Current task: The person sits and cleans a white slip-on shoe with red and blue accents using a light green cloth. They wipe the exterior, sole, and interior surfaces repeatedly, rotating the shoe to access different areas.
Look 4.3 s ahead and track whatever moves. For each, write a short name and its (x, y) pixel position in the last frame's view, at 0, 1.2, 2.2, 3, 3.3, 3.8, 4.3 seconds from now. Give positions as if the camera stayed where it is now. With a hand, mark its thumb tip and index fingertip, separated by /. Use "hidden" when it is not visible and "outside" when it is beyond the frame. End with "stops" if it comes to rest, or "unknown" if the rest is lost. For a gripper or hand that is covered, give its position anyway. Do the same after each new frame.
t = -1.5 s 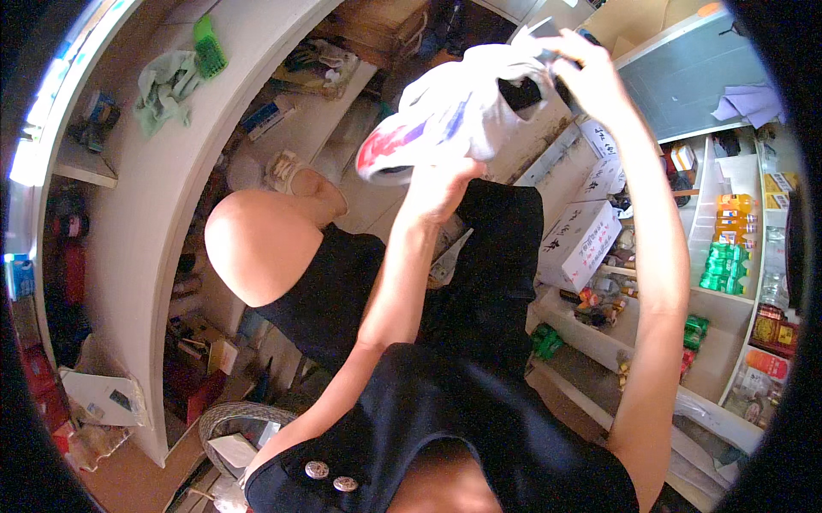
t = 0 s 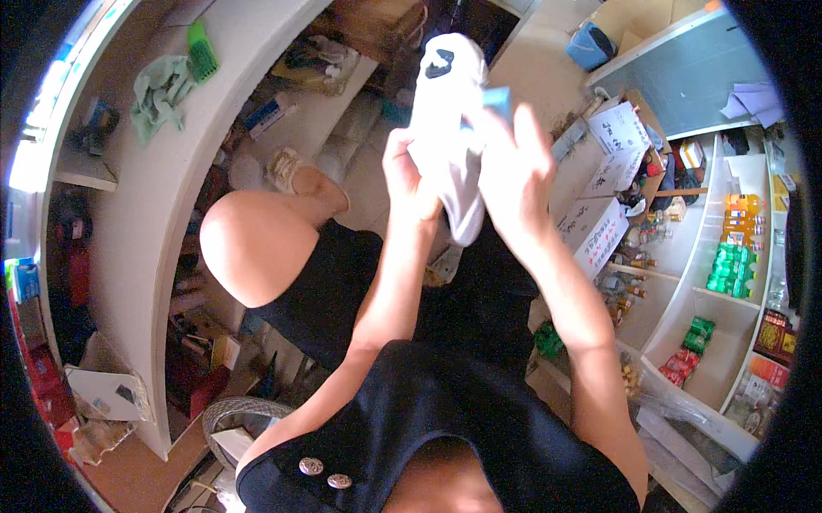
white slip-on shoe with red and blue accents: (450, 126) (448, 124) (441, 159) (430, 160) (433, 164) (433, 162) (443, 136)
small blue sponge with pale wiping cloth: (489, 105) (511, 86) (516, 80) (485, 75) (484, 85) (447, 121) (409, 199)
left hand: (412, 129)/(436, 108) (440, 135)/(447, 107) (506, 183)/(480, 136) (488, 163)/(475, 127) stops
right hand: (489, 124)/(481, 97) (495, 117)/(495, 121) (529, 108)/(507, 90) (488, 102)/(466, 87) (486, 110)/(477, 95) (451, 148)/(444, 129) (425, 203)/(412, 185)

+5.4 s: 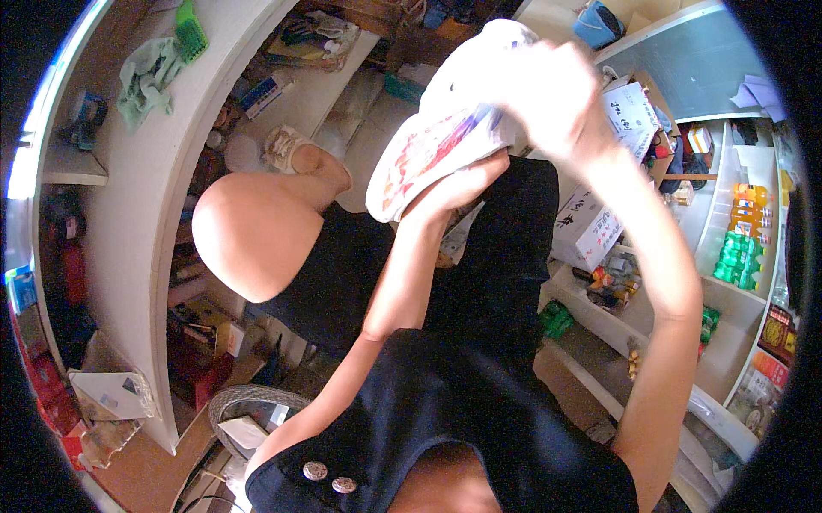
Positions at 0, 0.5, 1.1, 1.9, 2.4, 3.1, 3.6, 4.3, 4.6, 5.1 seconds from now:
white slip-on shoe with red and blue accents: (447, 122) (443, 136) (459, 113) (446, 117) (474, 103) (454, 116) (444, 95) (438, 98) (417, 112) (439, 105)
small blue sponge with pale wiping cloth: hidden (483, 58) (555, 43) (506, 62) (520, 11) (531, 70) (445, 161) (449, 137) (438, 62) (544, 103)
left hand: (504, 159)/(496, 127) (517, 164)/(504, 131) (480, 137)/(475, 99) (468, 109)/(463, 91) (448, 94)/(463, 82) (424, 113)/(440, 88) (416, 100)/(440, 81) (426, 100)/(436, 81) (429, 96)/(423, 83) (399, 98)/(422, 72)
right hand: (509, 91)/(490, 83) (496, 73)/(481, 65) (553, 60)/(542, 40) (524, 72)/(504, 55) (543, 47)/(513, 29) (514, 103)/(510, 77) (449, 162)/(450, 154) (474, 104)/(469, 93) (444, 90)/(434, 73) (537, 120)/(534, 96)

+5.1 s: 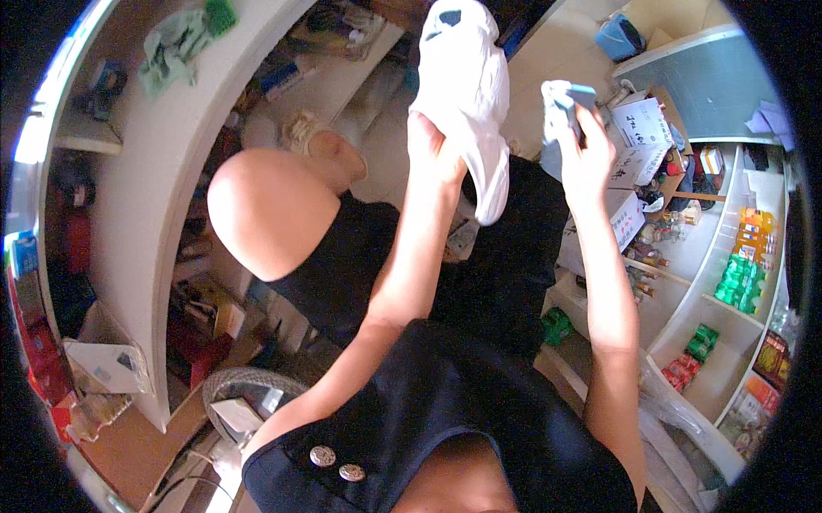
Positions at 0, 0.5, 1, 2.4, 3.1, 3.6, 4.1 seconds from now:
white slip-on shoe with red and blue accents: (465, 100) (459, 83) (471, 98) (472, 81) (478, 107) (449, 114) (462, 110)
small blue sponge with pale wiping cloth: (565, 108) (526, 90) (519, 143) (553, 99) (532, 101) (459, 179) (463, 166)
left hand: (427, 90)/(451, 67) (507, 109)/(499, 79) (454, 90)/(457, 77) (500, 118)/(489, 90) (499, 112)/(498, 74) (483, 64)/(467, 34) (482, 88)/(470, 73)
right hand: (558, 124)/(557, 100) (517, 100)/(516, 77) (523, 114)/(519, 103) (544, 89)/(537, 77) (531, 82)/(522, 65) (475, 142)/(470, 133) (483, 139)/(483, 123)

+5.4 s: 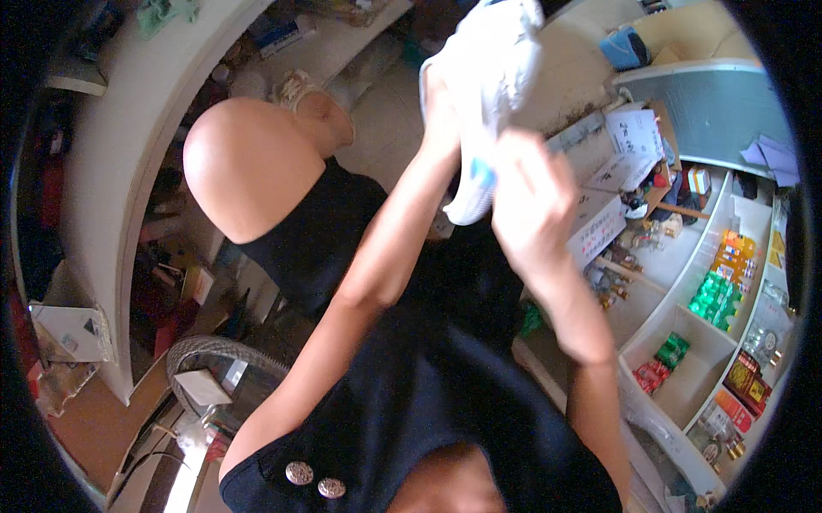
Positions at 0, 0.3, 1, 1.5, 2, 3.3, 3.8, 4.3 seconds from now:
white slip-on shoe with red and blue accents: (483, 97) (491, 93) (503, 100) (487, 106) (480, 101) (497, 74) (491, 66) (485, 63)
small blue sponge with pale wiping cloth: (482, 169) (471, 183) (480, 222) (516, 146) (512, 133) (558, 24) (552, 14) (523, 67)
left hand: (515, 76)/(509, 64) (517, 69)/(503, 58) (531, 56)/(519, 41) (535, 30)/(530, 14) (522, 19)/outside (496, 64)/(488, 57) (512, 82)/(502, 71) (510, 85)/(504, 63)
right hand: (509, 145)/(503, 131) (506, 143)/(497, 131) (508, 180)/(496, 169) (505, 171)/(494, 162) (505, 165)/(489, 149) (544, 53)/(531, 39) (562, 10)/outside (526, 44)/(525, 35)

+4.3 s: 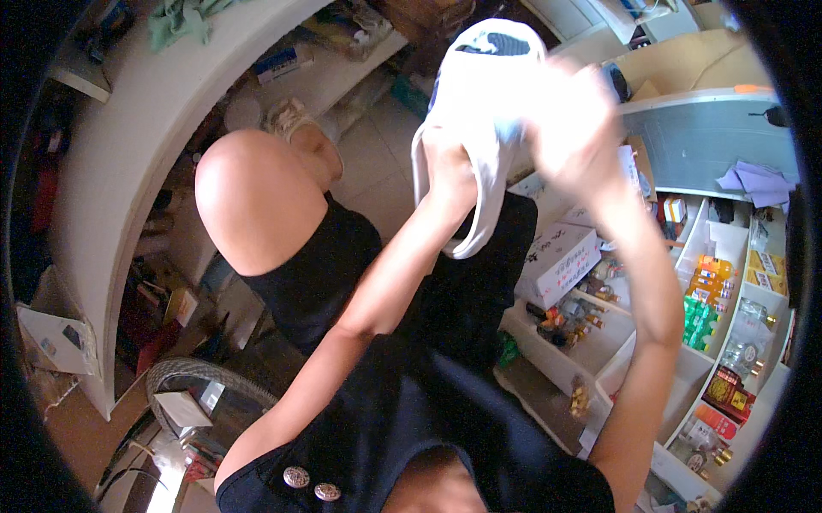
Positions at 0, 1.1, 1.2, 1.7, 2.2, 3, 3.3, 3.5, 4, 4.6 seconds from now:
white slip-on shoe with red and blue accents: (480, 118) (472, 134) (473, 141) (475, 142) (494, 135) (499, 104) (497, 112) (486, 115) (467, 134) (458, 136)
small blue sponge with pale wiping cloth: (516, 128) (515, 142) (543, 72) (536, 72) (565, 51) (609, 110) (599, 113) (609, 111) (597, 114) (567, 126)
left hand: (502, 140)/(498, 119) (498, 109)/(475, 79) (504, 110)/(483, 77) (506, 115)/(479, 96) (503, 147)/(495, 125) (495, 150)/(501, 116) (495, 165)/(498, 108) (509, 163)/(502, 118) (517, 169)/(519, 118) (516, 159)/(512, 108)
right hand: (522, 107)/(521, 98) (538, 119)/(512, 105) (559, 80)/(528, 61) (546, 73)/(539, 56) (559, 54)/(561, 39) (580, 105)/(604, 93) (591, 116)/(607, 96) (610, 124)/(616, 95) (598, 117)/(590, 96) (589, 114)/(573, 93)

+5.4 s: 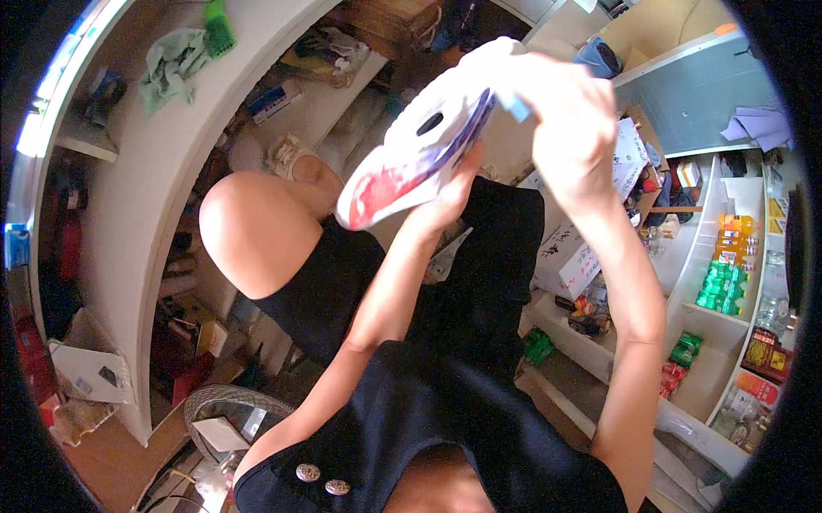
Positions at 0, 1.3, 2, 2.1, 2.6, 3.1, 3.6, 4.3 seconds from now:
white slip-on shoe with red and blue accents: (426, 139) (434, 143) (431, 146) (435, 140) (440, 141) (445, 158) (439, 151) (446, 148)
small blue sponge with pale wiping cloth: (514, 103) hidden (497, 103) (531, 135) (498, 140) (464, 147) (518, 123) (503, 156)
left hand: (484, 138)/(470, 94) (488, 147)/(477, 116) (492, 140)/(492, 121) (493, 141)/(490, 122) (490, 150)/(481, 125) (492, 152)/(489, 132) (506, 158)/(504, 131) (511, 172)/(505, 134)
right hand: (540, 82)/(523, 63) (473, 112)/(461, 105) (488, 123)/(472, 111) (472, 146)/(452, 136) (491, 138)/(470, 123) (451, 159)/(437, 142) (473, 161)/(453, 149) (504, 158)/(487, 147)

